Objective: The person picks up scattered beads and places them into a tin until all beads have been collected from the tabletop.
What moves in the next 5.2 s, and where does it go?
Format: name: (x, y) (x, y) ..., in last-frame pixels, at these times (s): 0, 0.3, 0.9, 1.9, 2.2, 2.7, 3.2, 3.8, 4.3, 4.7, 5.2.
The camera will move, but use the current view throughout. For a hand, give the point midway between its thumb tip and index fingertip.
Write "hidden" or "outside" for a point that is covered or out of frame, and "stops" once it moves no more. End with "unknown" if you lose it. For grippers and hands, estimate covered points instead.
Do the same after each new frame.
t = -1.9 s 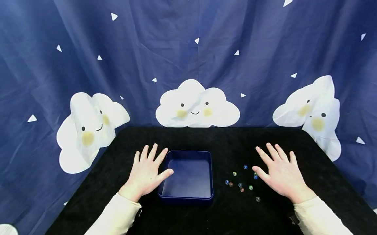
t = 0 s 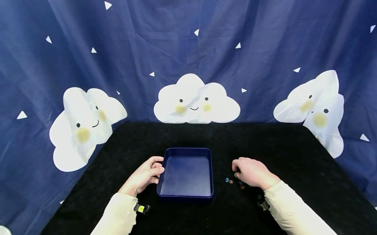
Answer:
yellow-green glass marble: (235, 172) (231, 169) (211, 166) (196, 163) stops
blue glass marble: (246, 164) (246, 164) (246, 164) (246, 164) (246, 164) (246, 164) (248, 168) (236, 162) (213, 168) (185, 162) (185, 162)
right hand: (236, 175) (230, 171) (209, 169) (216, 164) (227, 161) (245, 158) (247, 170) (235, 164) (212, 169) (211, 171) (235, 167)

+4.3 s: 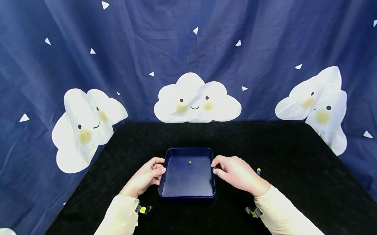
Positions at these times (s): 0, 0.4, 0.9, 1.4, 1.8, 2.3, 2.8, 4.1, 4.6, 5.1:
blue glass marble: (214, 168) (187, 163) stops
light blue glass marble: (229, 179) (229, 179) (229, 179) (228, 179) (226, 170) (217, 164) (209, 165) (186, 166) stops
red glass marble: (233, 181) (233, 181) (233, 181) (233, 181) (233, 181) (233, 181) hidden (234, 180) (230, 176) (221, 167)
right hand: (213, 169) (212, 170) (237, 166) (229, 181) (226, 173) (217, 166) (208, 166) (234, 182) (230, 178) (221, 168)

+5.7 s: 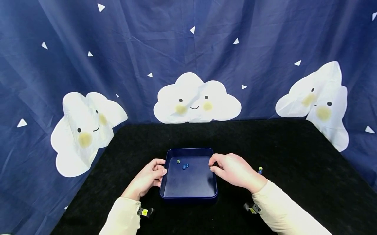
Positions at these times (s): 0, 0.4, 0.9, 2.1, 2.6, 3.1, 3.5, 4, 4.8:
red glass marble: (210, 166) (208, 168) (180, 161) stops
yellow glass marble: (260, 168) (260, 168) hidden (256, 165) (229, 170) (217, 175) (211, 175) (180, 161) (180, 161)
right hand: (210, 168) (208, 170) (224, 166) (256, 168) (230, 172) (217, 179) (213, 177) (222, 173) (259, 169)

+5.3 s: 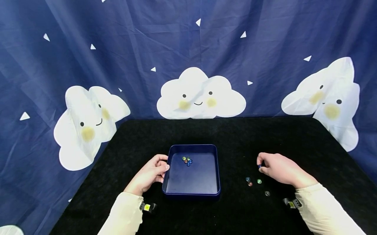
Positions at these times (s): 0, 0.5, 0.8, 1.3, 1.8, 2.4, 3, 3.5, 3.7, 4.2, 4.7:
dark blue glass marble: (259, 166) (242, 162) (231, 164) (220, 168) (219, 167) (233, 169) stops
green glass marble: (259, 181) (259, 181) (259, 181) (259, 181) (259, 181) (259, 181) (253, 172) (225, 167) (220, 166) (191, 167) (191, 167)
right hand: (259, 169) (242, 164) (231, 168) (219, 171) (219, 170) (246, 169) (253, 175) (225, 168) (218, 167) (215, 167) (232, 163)

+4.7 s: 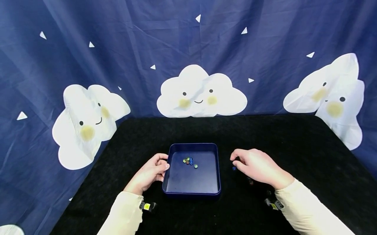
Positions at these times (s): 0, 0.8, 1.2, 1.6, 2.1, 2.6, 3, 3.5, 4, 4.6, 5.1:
dark blue glass marble: (234, 168) (237, 173) (234, 166) (228, 162) (220, 164) (194, 165) stops
dark teal glass marble: (249, 178) (249, 178) (249, 178) (249, 178) (249, 178) (249, 178) (249, 178) (249, 178) (249, 178) (249, 173) (233, 168)
right hand: (233, 163) (237, 174) (234, 168) (228, 165) (220, 166) (217, 165) (228, 168) (247, 176) (249, 183) (248, 176) (233, 168)

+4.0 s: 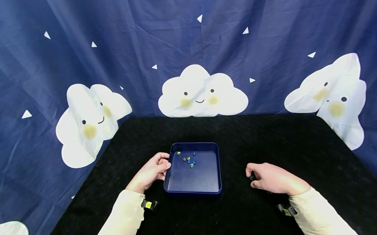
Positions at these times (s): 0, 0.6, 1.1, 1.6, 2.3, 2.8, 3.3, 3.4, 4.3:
dark teal glass marble: (251, 178) (250, 171) (234, 167) (217, 165) (196, 167) stops
orange-red glass marble: hidden hidden hidden hidden hidden hidden (249, 182) (252, 180) (242, 173)
right hand: (250, 182) (249, 175) (234, 167) (215, 166) (238, 172) (246, 180) (248, 183) (251, 183) (243, 176)

